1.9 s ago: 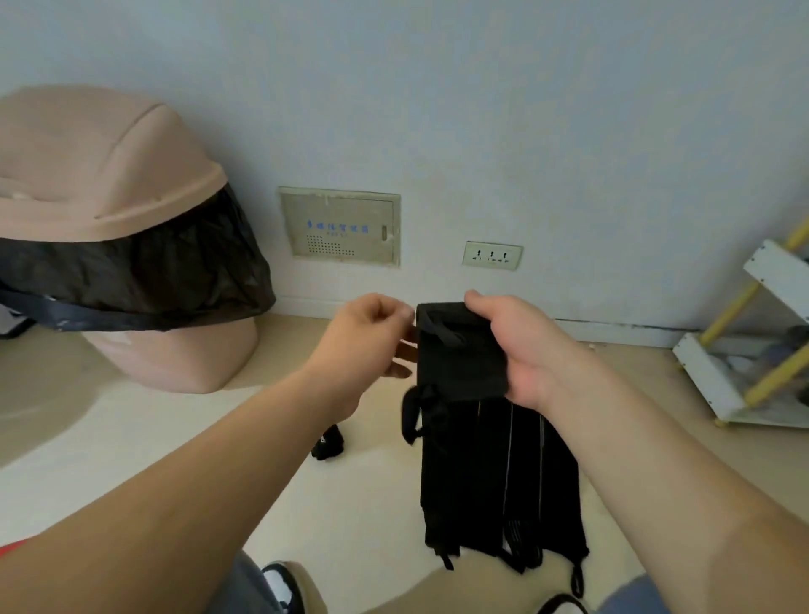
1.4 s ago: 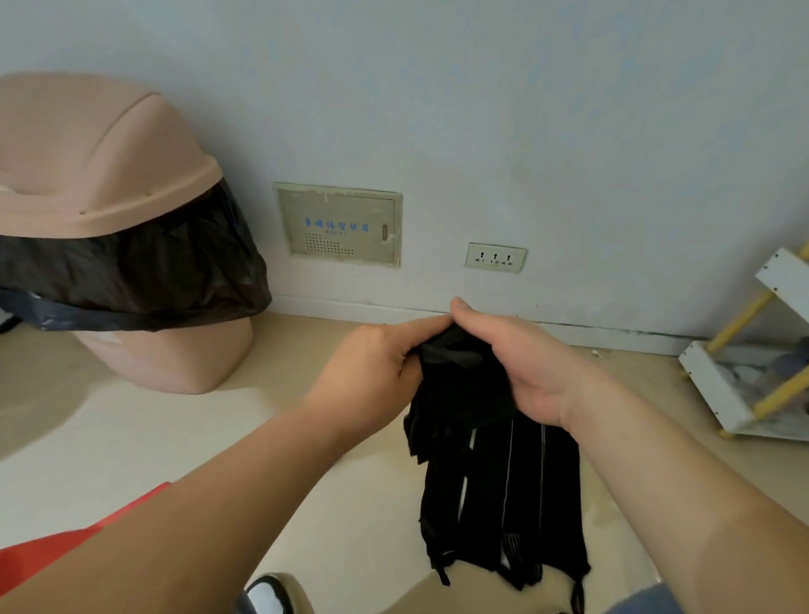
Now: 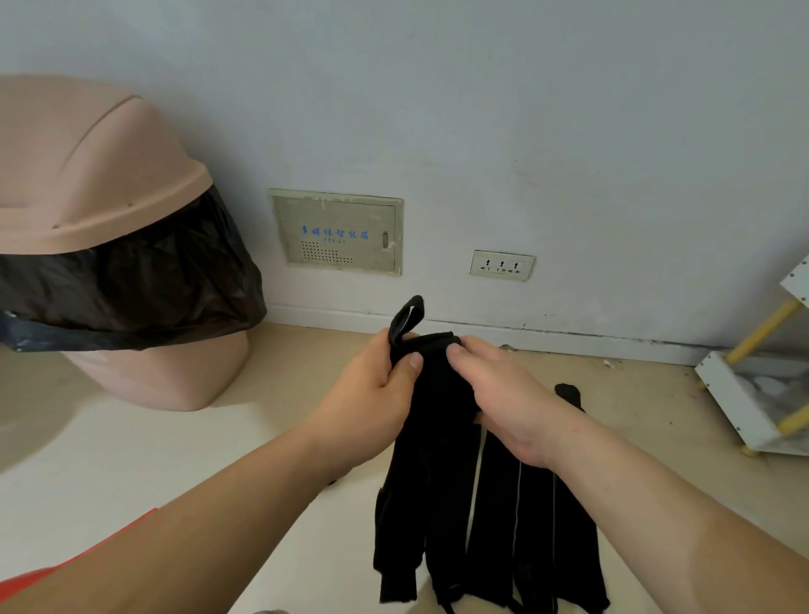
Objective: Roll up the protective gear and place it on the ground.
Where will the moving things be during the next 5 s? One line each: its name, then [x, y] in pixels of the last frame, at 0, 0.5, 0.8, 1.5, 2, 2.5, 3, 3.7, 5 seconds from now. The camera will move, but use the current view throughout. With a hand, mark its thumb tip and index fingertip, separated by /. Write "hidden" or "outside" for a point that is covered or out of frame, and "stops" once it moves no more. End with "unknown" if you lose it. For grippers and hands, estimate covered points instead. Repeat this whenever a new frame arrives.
black wrist wrap with small yellow logo: [417, 443] [428, 439] [421, 432] [413, 454] [443, 427] [413, 449] [440, 422] [418, 433] [419, 427]
left hand: [411, 354]/[430, 345] [402, 349]/[413, 307] [409, 334]/[436, 320] [421, 349]/[434, 337] [405, 371]/[433, 364] [410, 356]/[443, 336] [420, 332]/[450, 343] [422, 354]/[429, 342] [424, 365]/[430, 336]
right hand: [448, 346]/[427, 359] [441, 350]/[424, 358] [447, 345]/[429, 350] [436, 344]/[424, 349] [435, 354]/[426, 360] [444, 357]/[431, 335] [454, 348]/[440, 337] [424, 356]/[425, 329] [439, 317]/[401, 343]

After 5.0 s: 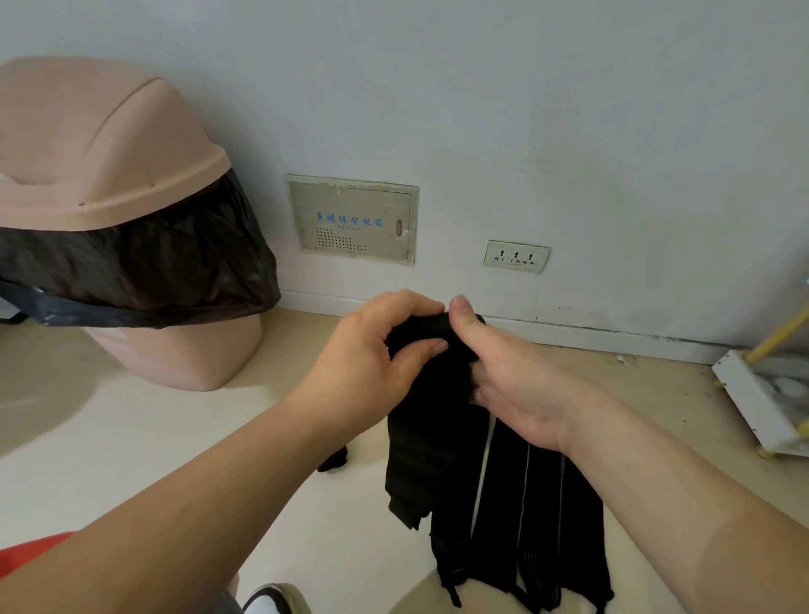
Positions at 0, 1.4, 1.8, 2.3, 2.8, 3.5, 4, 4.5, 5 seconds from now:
black wrist wrap with small yellow logo: [430, 405] [457, 406] [435, 407] [447, 394] [439, 391] [444, 386] [438, 372] [435, 372] [435, 363]
left hand: [437, 344]/[444, 316] [456, 338]/[447, 337] [450, 323]/[441, 314] [444, 337]/[442, 311] [436, 312]/[433, 327] [442, 312]/[446, 318] [443, 347]/[430, 293] [421, 302]/[441, 323] [437, 314]/[429, 308]
right hand: [453, 297]/[414, 324] [468, 292]/[424, 340] [479, 289]/[426, 327] [448, 317]/[437, 325] [439, 359]/[433, 317] [447, 332]/[442, 311] [447, 317]/[419, 332] [436, 353]/[435, 312] [445, 289]/[433, 290]

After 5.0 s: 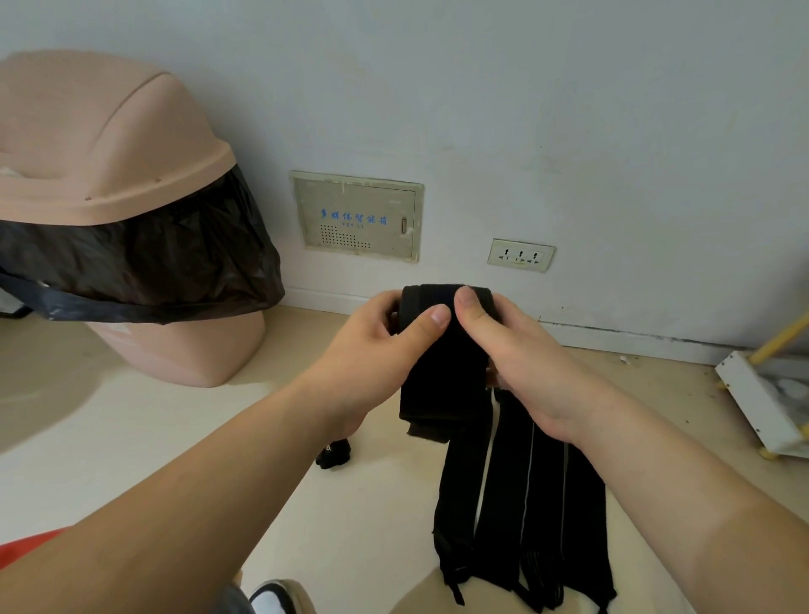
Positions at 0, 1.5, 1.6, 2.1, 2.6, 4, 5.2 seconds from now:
black wrist wrap with small yellow logo: [445, 361] [442, 368] [443, 370] [440, 373] [444, 358] [457, 341] [487, 363]
left hand: [449, 312]/[439, 306] [429, 291]/[448, 322] [435, 294]/[448, 323] [448, 320]/[441, 307] [458, 362]/[445, 290] [409, 323]/[440, 330] [440, 367]/[449, 335]
right hand: [457, 286]/[443, 288] [451, 324]/[434, 316] [443, 339]/[440, 315] [451, 294]/[427, 322] [456, 311]/[432, 327] [438, 339]/[448, 316] [481, 341]/[464, 345]

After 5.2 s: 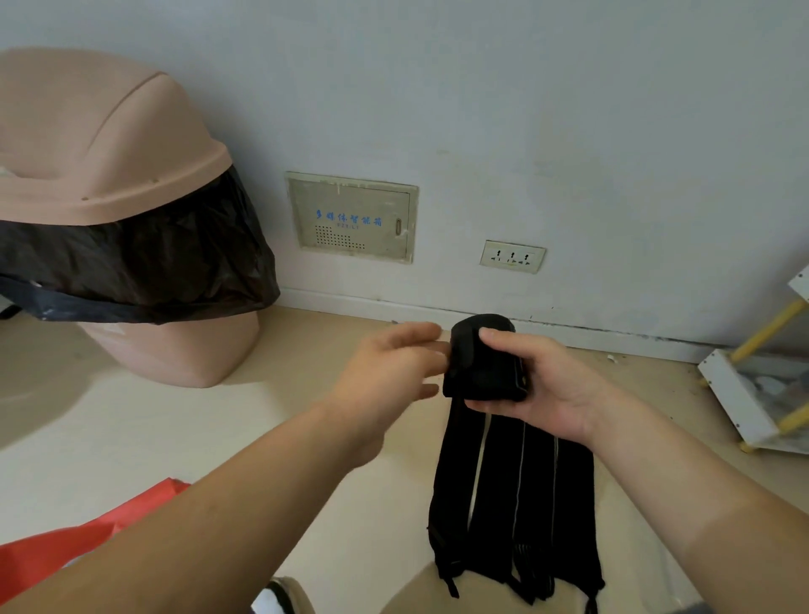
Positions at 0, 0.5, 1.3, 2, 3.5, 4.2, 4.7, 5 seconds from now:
black wrist wrap with small yellow logo: [483, 361] [443, 371] [329, 450] hidden [329, 493] stops
black XUEYING wrist wrap: [456, 468] [456, 468] [456, 468] [447, 447] [434, 501] [428, 510] [436, 468] [436, 380]
left hand: [439, 364]/[447, 334] [445, 345]/[440, 352] [339, 471]/[322, 434] [365, 475]/[358, 448] [395, 498]/[403, 496] [424, 468]/[428, 479] [433, 424]/[443, 432] [436, 373]/[438, 382]
right hand: [478, 339]/[461, 343] [438, 351]/[427, 347] [332, 430]/[338, 439] [417, 470]/[418, 486] [453, 457]/[456, 473] [435, 484]/[434, 488] [434, 414]/[429, 430] [436, 335]/[428, 350]

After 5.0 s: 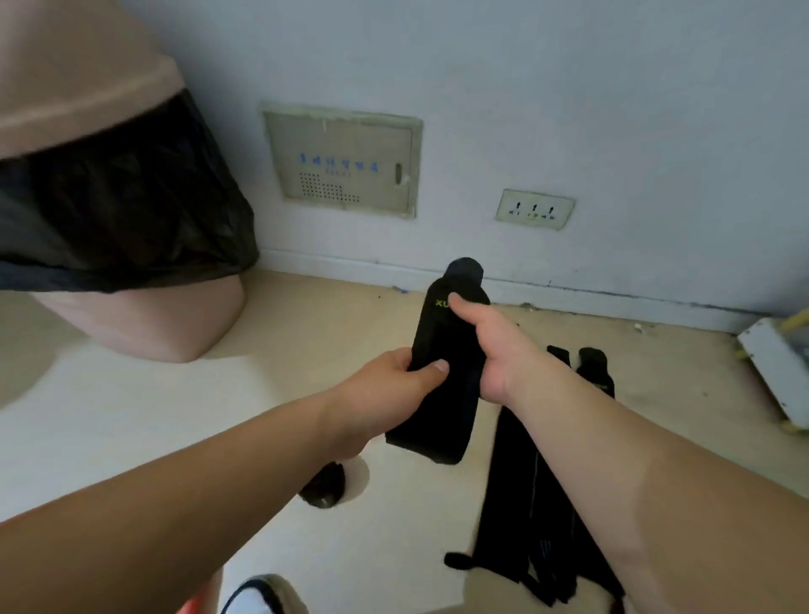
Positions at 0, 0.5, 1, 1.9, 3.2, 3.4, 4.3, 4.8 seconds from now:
black XUEYING wrist wrap: [446, 367] [540, 354] [502, 436] [490, 360] [462, 398] [487, 368] [453, 392] [480, 395]
left hand: [446, 359]/[449, 370] [542, 424]/[566, 396] [499, 367]/[538, 362] [487, 310]/[522, 318] [446, 293]/[468, 314] [459, 277]/[455, 316] [435, 301]/[467, 308] [449, 291]/[485, 287]
right hand: [445, 309]/[435, 328] [669, 127]/[664, 129] [500, 298]/[451, 337] [491, 296]/[471, 311] [472, 318]/[446, 336] [504, 292]/[479, 309] [545, 312]/[511, 321] [499, 318]/[494, 309]

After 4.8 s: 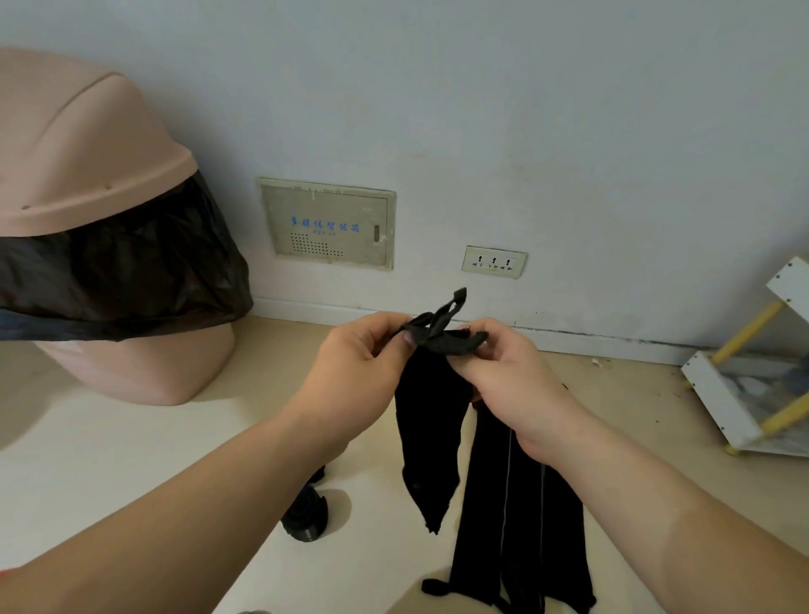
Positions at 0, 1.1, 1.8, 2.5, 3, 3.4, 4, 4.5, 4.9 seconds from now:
black XUEYING wrist wrap: [431, 411] [432, 410] [424, 411] [441, 420] [429, 424] [426, 424] [420, 415] [426, 429] [434, 418]
left hand: [406, 333]/[431, 329] [415, 324]/[432, 309] [419, 340]/[429, 335] [440, 364]/[466, 353] [434, 335]/[446, 306] [419, 332]/[427, 311] [423, 344]/[429, 334] [423, 346]/[431, 332] [418, 349]/[442, 327]
right hand: [445, 352]/[440, 345] [450, 342]/[448, 303] [422, 340]/[421, 331] [461, 334]/[450, 322] [437, 338]/[427, 325] [441, 329]/[432, 321] [430, 336]/[425, 328] [438, 342]/[426, 328] [447, 341]/[437, 324]

